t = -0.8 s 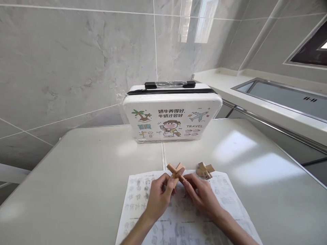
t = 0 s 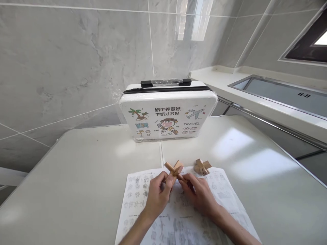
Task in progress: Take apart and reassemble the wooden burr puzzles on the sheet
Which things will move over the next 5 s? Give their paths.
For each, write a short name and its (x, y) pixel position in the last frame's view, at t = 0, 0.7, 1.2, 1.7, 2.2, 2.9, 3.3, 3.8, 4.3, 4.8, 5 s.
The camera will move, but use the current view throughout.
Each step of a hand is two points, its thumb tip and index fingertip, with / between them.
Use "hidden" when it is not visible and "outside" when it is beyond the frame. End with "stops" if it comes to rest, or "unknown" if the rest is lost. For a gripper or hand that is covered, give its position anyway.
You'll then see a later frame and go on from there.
flat wooden slat with C-shaped notch: (175, 172) (178, 179) (178, 180) (183, 175) (176, 175) (168, 190) stops
flat wooden slat with oval slot: (177, 167) (171, 172) (170, 176) (171, 175) (158, 166) (156, 165) (167, 168) (173, 171) (174, 171) (181, 175) (180, 173)
flat notched wooden slat marked 3: (174, 177) (175, 185) (176, 188) (172, 187) (153, 170) (151, 168) (165, 180) (175, 188) (177, 190) (184, 200) (186, 198)
left hand: (172, 175)/(169, 189) (180, 199)/(172, 164) (183, 208)/(176, 170) (177, 200)/(173, 168) (144, 166)/(165, 162) (141, 164)/(162, 161) (162, 181)/(174, 166) (181, 205)/(181, 174) (186, 209)/(181, 174) (194, 226)/(184, 175) (182, 194)/(184, 175)
right hand: (180, 181)/(183, 188) (183, 179)/(183, 189) (182, 180)/(176, 186) (191, 174)/(190, 186) (180, 177)/(183, 186) (183, 188)/(175, 195) (183, 182)/(181, 167) (180, 186)/(174, 175) (181, 181)/(176, 173) (183, 183)/(176, 180) (183, 183)/(177, 180)

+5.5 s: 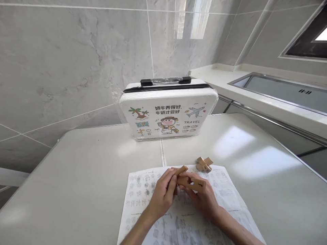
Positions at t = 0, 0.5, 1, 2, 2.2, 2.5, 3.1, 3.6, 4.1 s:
flat wooden slat with C-shaped notch: (169, 187) (169, 187) (169, 187) (176, 182) (177, 186) (176, 186) (146, 181) (142, 182) (133, 179)
flat wooden slat with oval slot: (180, 171) (167, 169) (167, 173) hidden hidden hidden hidden hidden (125, 181)
flat notched wooden slat marked 3: (192, 184) (184, 174) (181, 175) (179, 176) (179, 183) (178, 182) (151, 178) (146, 177) (140, 176)
left hand: (177, 176)/(185, 171) (168, 169)/(167, 163) (168, 173)/(167, 166) (179, 187)/(181, 170) (182, 192)/(184, 170) (184, 190)/(184, 168) (157, 184)/(154, 164) (154, 189)/(154, 165) (199, 200)/(188, 169)
right hand: (181, 183)/(178, 178) (181, 178)/(190, 189) (183, 178)/(190, 191) (183, 177)/(186, 186) (183, 176)/(185, 186) (182, 176)/(186, 186) (182, 177)/(188, 188) (183, 177)/(190, 188) (184, 179)/(188, 188)

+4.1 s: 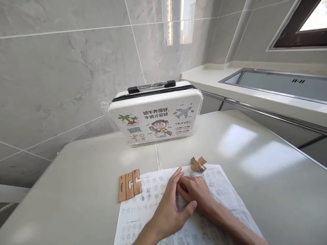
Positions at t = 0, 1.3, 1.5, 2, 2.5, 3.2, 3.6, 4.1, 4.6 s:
notched square wooden bar: (198, 165) (198, 165) (198, 165) (198, 165) (198, 165) (186, 160) (170, 178) (162, 179) (168, 187)
notched square wooden bar: (198, 165) hidden hidden hidden hidden hidden (174, 174) (167, 177) (174, 181)
wooden bar with narrow neck: (200, 164) (200, 164) (200, 164) (200, 164) (200, 164) (185, 159) (170, 181) (161, 180) (167, 189)
left hand: (193, 204)/(182, 172) (179, 186)/(174, 171) (177, 186)/(173, 172) (175, 186)/(174, 175) (175, 188)/(176, 178) (175, 187)/(175, 178) (163, 180)/(170, 173) (154, 179)/(168, 170) (165, 196)/(173, 174)
right hand: (180, 183)/(184, 192) (181, 175)/(184, 160) (182, 172)/(191, 154) (183, 172)/(189, 157) (184, 170)/(190, 159) (184, 166)/(184, 164) (173, 195)/(167, 197) (172, 188)/(170, 191) (170, 195)/(179, 203)

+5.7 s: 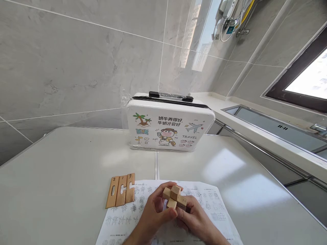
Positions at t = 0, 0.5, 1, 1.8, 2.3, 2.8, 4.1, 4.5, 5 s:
notched square wooden bar: (173, 198) (175, 204) (172, 193) (169, 194) (170, 196) (170, 198) (165, 193) (163, 190) (143, 189)
notched square wooden bar: (175, 194) (177, 199) (172, 192) (169, 193) (167, 195) (167, 197) (171, 190) (171, 197) (171, 206)
wooden bar with narrow neck: (177, 199) (179, 204) (173, 195) (171, 195) (172, 193) (174, 195) (178, 190) (184, 180) (182, 182)
left hand: (177, 211)/(177, 187) (172, 209)/(183, 190) (181, 206)/(178, 186) (179, 202)/(175, 184) (183, 207)/(175, 185) (184, 210)/(175, 186) (178, 202)/(168, 180) (172, 193)/(162, 175) (151, 192)/(146, 179)
right hand: (174, 209)/(178, 224) (175, 214)/(174, 229) (170, 203)/(170, 211) (169, 204)/(169, 204) (177, 192)/(175, 209) (177, 198)/(168, 207) (184, 182)/(189, 208) (190, 176)/(192, 198) (189, 177)/(188, 200)

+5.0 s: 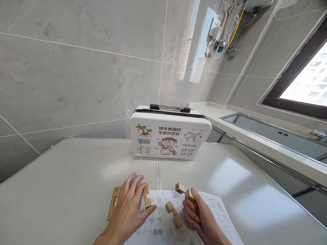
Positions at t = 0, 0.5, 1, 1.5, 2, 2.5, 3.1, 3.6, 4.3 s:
notched square wooden bar: (174, 214) (174, 214) (162, 196) (159, 205) (153, 199) (147, 195) stops
wooden bar with narrow neck: (185, 192) (178, 193) (175, 197) (167, 206) (153, 197) stops
left hand: (154, 203)/(149, 189) (156, 217)/(162, 200) (164, 226)/(173, 222) (161, 218)/(171, 204) (152, 206)/(158, 197) outside/(187, 216) (164, 234)/(184, 212) (163, 229)/(185, 211) (162, 229)/(184, 211)
right hand: (192, 186)/(192, 210) (181, 195)/(189, 211) (177, 201)/(185, 214) (169, 215)/(172, 217) (171, 216)/(168, 214) (173, 224)/(172, 231) (172, 220)/(172, 228) stops

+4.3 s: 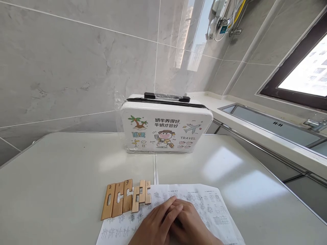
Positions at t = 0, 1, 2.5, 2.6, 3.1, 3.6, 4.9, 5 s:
flat notched wooden slat marked 3: (128, 195) (128, 195) (128, 195) (128, 195) (128, 195) (128, 195) (132, 200) (132, 197)
left hand: (159, 225)/(182, 207) (159, 226)/(182, 206) (161, 228)/(182, 206) (160, 228)/(182, 206) (161, 228)/(183, 207) (164, 232)/(185, 209) (126, 210)/(129, 182) (125, 209)/(128, 182)

